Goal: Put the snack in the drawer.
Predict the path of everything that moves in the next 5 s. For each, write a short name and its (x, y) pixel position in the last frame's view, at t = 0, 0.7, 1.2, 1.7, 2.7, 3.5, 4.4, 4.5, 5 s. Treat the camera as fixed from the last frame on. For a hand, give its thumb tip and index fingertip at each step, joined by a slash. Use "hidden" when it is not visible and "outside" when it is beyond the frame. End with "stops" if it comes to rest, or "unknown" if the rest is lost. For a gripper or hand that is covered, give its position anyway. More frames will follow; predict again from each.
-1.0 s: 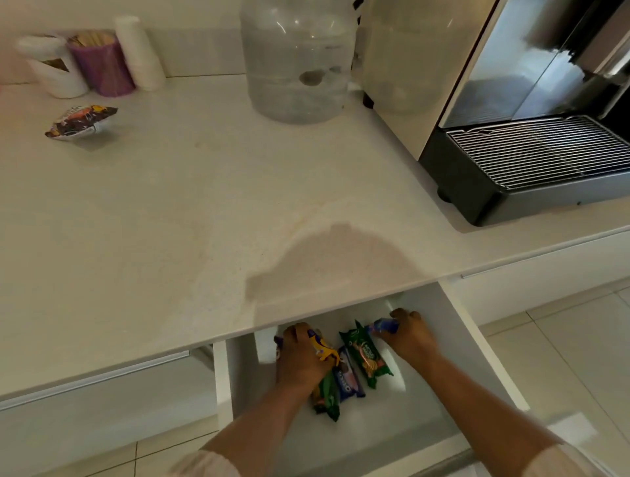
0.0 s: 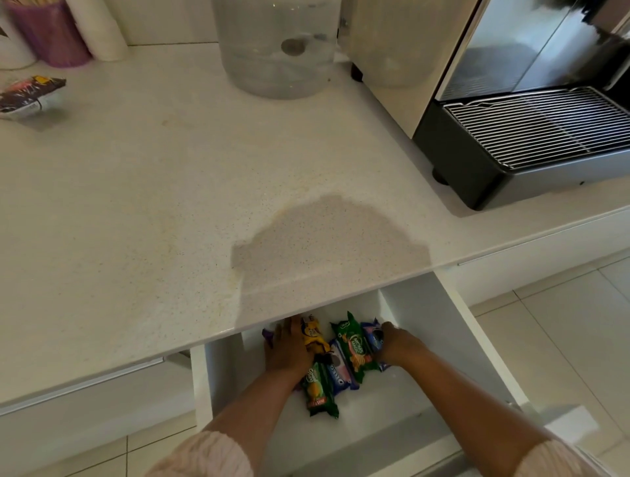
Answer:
brown salted peanuts packet: (28, 95) (28, 95) (28, 95) (28, 95) (26, 98) (156, 175) (320, 386) (324, 400) (253, 349)
yellow snack packet: (314, 335) (299, 342) stops
purple snack packet: (274, 344) (274, 357) (274, 367) stops
left hand: (313, 344)/(293, 311) (263, 321)/(268, 286) (18, 271)/outside (28, 207)/(3, 179) (33, 164)/(5, 141) (50, 230)/(28, 200) (103, 258)/(77, 228) stops
right hand: (376, 356)/(384, 330) (253, 286)/(243, 269) (83, 243)/(95, 207) (55, 175)/(54, 139) (74, 131)/(51, 103) (178, 210)/(172, 147) (362, 416)/(336, 364) (358, 422)/(329, 376) (274, 364)/(259, 328)

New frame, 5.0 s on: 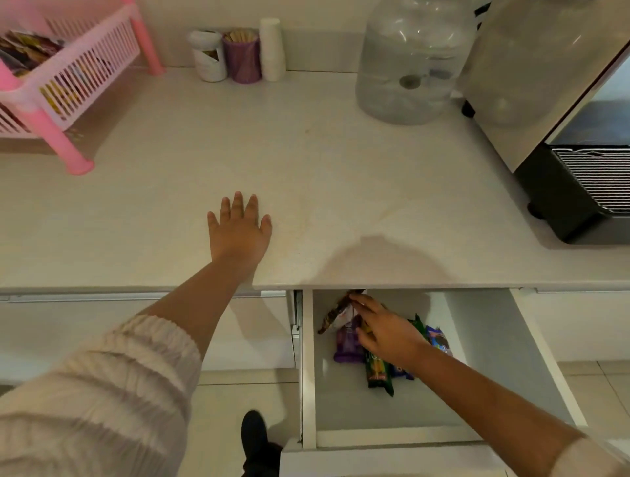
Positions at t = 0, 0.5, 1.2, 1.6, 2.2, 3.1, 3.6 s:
white drawer: (433, 372) (433, 372) (433, 372) (433, 372) (421, 354) (415, 342) (404, 307)
left hand: (264, 215)/(250, 194) (265, 215)/(250, 194) (280, 224)/(265, 198) (323, 277)/(306, 236) (411, 416)/(371, 345) (421, 415)/(379, 330) (402, 332)/(363, 268)
right hand: (356, 327)/(348, 298) (349, 348)/(339, 324) (425, 404)/(435, 339) (392, 464)/(388, 368) (408, 442)/(400, 362) (442, 420)/(438, 339) (422, 339)/(429, 268)

